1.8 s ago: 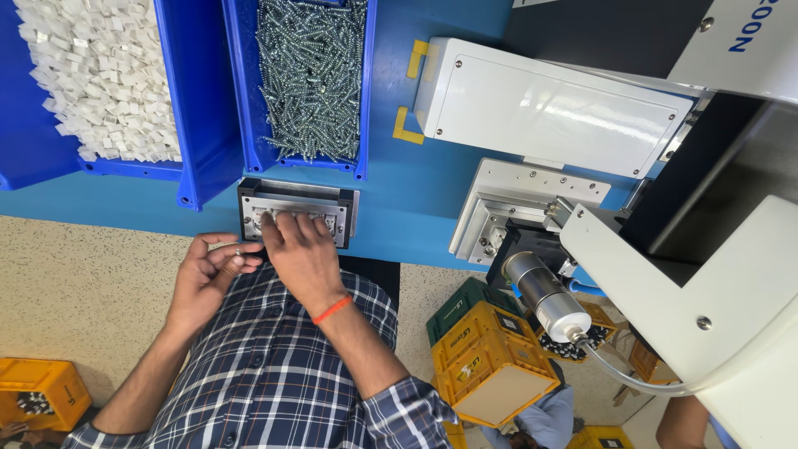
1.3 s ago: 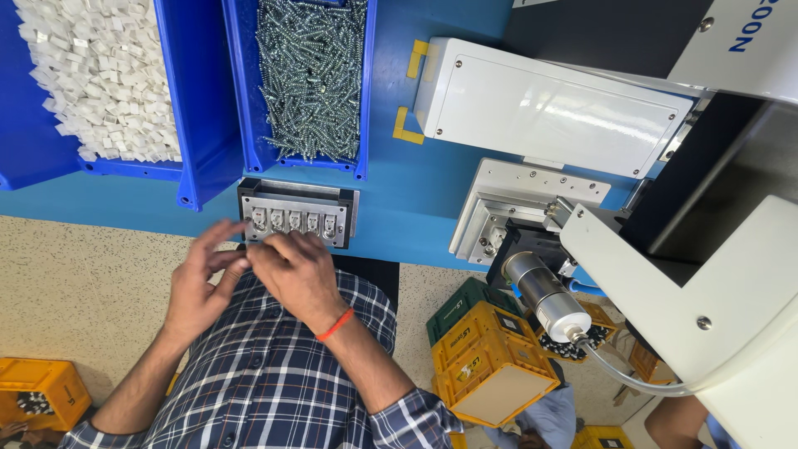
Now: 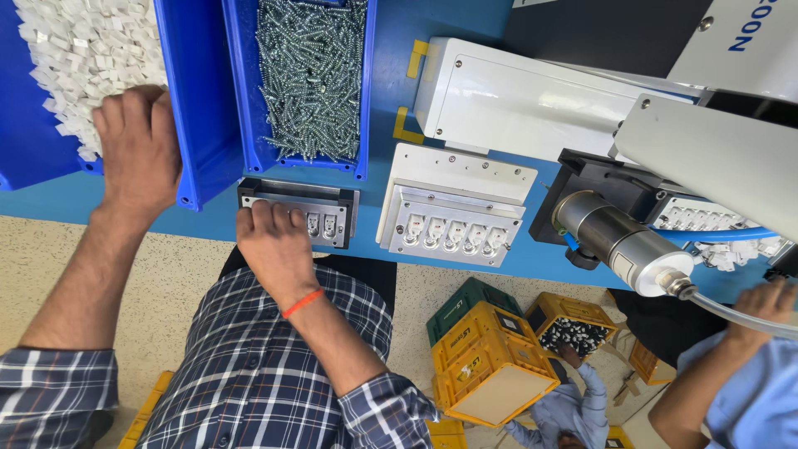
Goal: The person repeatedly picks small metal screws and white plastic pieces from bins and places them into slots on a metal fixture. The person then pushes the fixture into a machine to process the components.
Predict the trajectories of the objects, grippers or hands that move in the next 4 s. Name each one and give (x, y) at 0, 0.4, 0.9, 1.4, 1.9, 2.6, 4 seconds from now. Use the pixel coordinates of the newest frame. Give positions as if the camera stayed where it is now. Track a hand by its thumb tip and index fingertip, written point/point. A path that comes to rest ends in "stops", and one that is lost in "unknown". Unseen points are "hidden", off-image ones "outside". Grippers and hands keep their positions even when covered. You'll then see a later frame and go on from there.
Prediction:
handful of small white plastic pieces: hidden (106, 124) (93, 163) (77, 132) (63, 103) (167, 235) (240, 261)
left hand: (189, 129)/(169, 101) (75, 77)/(105, 92) (76, 155)/(108, 190) (195, 273)/(210, 283) (10, 86)/(84, 95) (158, 233)/(175, 237) (237, 248)/(258, 250)
right hand: (260, 225)/(259, 220) (284, 274)/(304, 275) (255, 306)/(269, 279) (276, 277)/(269, 271) (324, 233)/(326, 223) (327, 225)/(328, 216) (311, 229)/(311, 222)

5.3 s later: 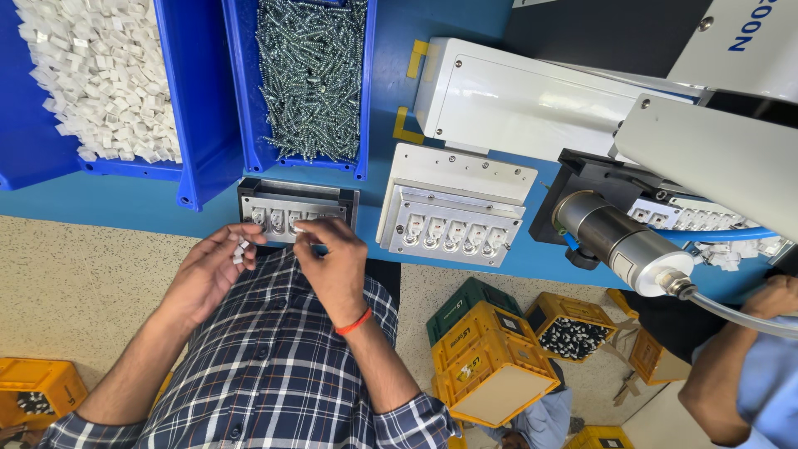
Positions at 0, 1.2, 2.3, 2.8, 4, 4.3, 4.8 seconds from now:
handful of small white plastic pieces: (239, 251) (244, 259) (219, 249) (181, 231) hidden hidden hidden
white plastic switch housing: (259, 217) (259, 217) (259, 217) (259, 217) (258, 216) (213, 230) hidden
left hand: (234, 237)/(254, 231) (246, 253)/(249, 252) (227, 252)/(229, 239) (192, 232)/(198, 212) (258, 228)/(253, 206) (240, 244)/(231, 219) (283, 233)/(280, 221)
right hand: (300, 236)/(295, 222) (256, 269)/(252, 249) (275, 213)/(271, 208) (260, 233)/(254, 225) (265, 219)/(265, 210) (275, 243)/(283, 225) (328, 240)/(330, 225)

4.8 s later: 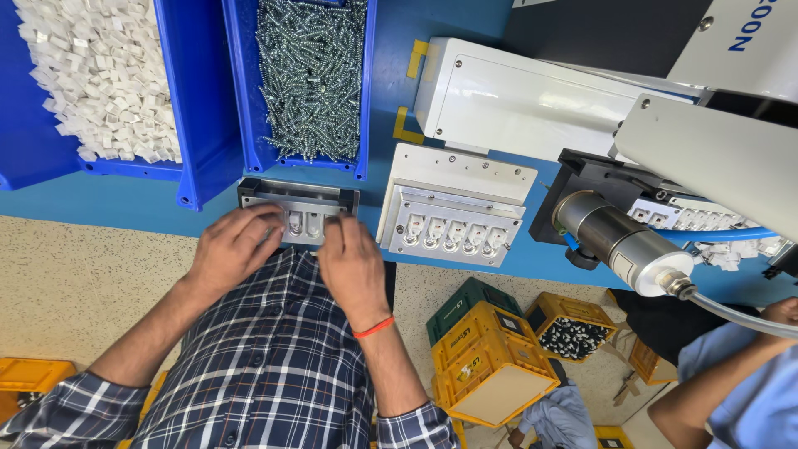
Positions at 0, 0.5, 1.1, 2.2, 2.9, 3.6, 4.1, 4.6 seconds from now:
metal five-slot fixture plate: (294, 221) (294, 221) (294, 221) (294, 221) (440, 272) (614, 274) stops
metal five-slot fixture plate: (454, 232) (454, 232) (454, 232) (454, 232) (454, 232) (454, 232) (459, 233) (375, 279)
metal five-slot fixture plate: (653, 216) (653, 216) (653, 216) (653, 216) (653, 216) (660, 216) (593, 267) (521, 295)
left hand: (283, 232)/(280, 220) (231, 245)/(250, 226) (197, 212)/(223, 217) (76, 183)/(91, 184) (357, 300)/(358, 293) (466, 233)/(479, 210) (465, 237)/(480, 213) (355, 281)/(387, 253)
right hand: (328, 239)/(330, 224) (309, 248)/(321, 231) (209, 263)/(201, 243) (273, 245)/(279, 220) (447, 282)/(460, 264) (619, 239)/(641, 215) (594, 279)/(620, 256) (509, 310)/(542, 265)

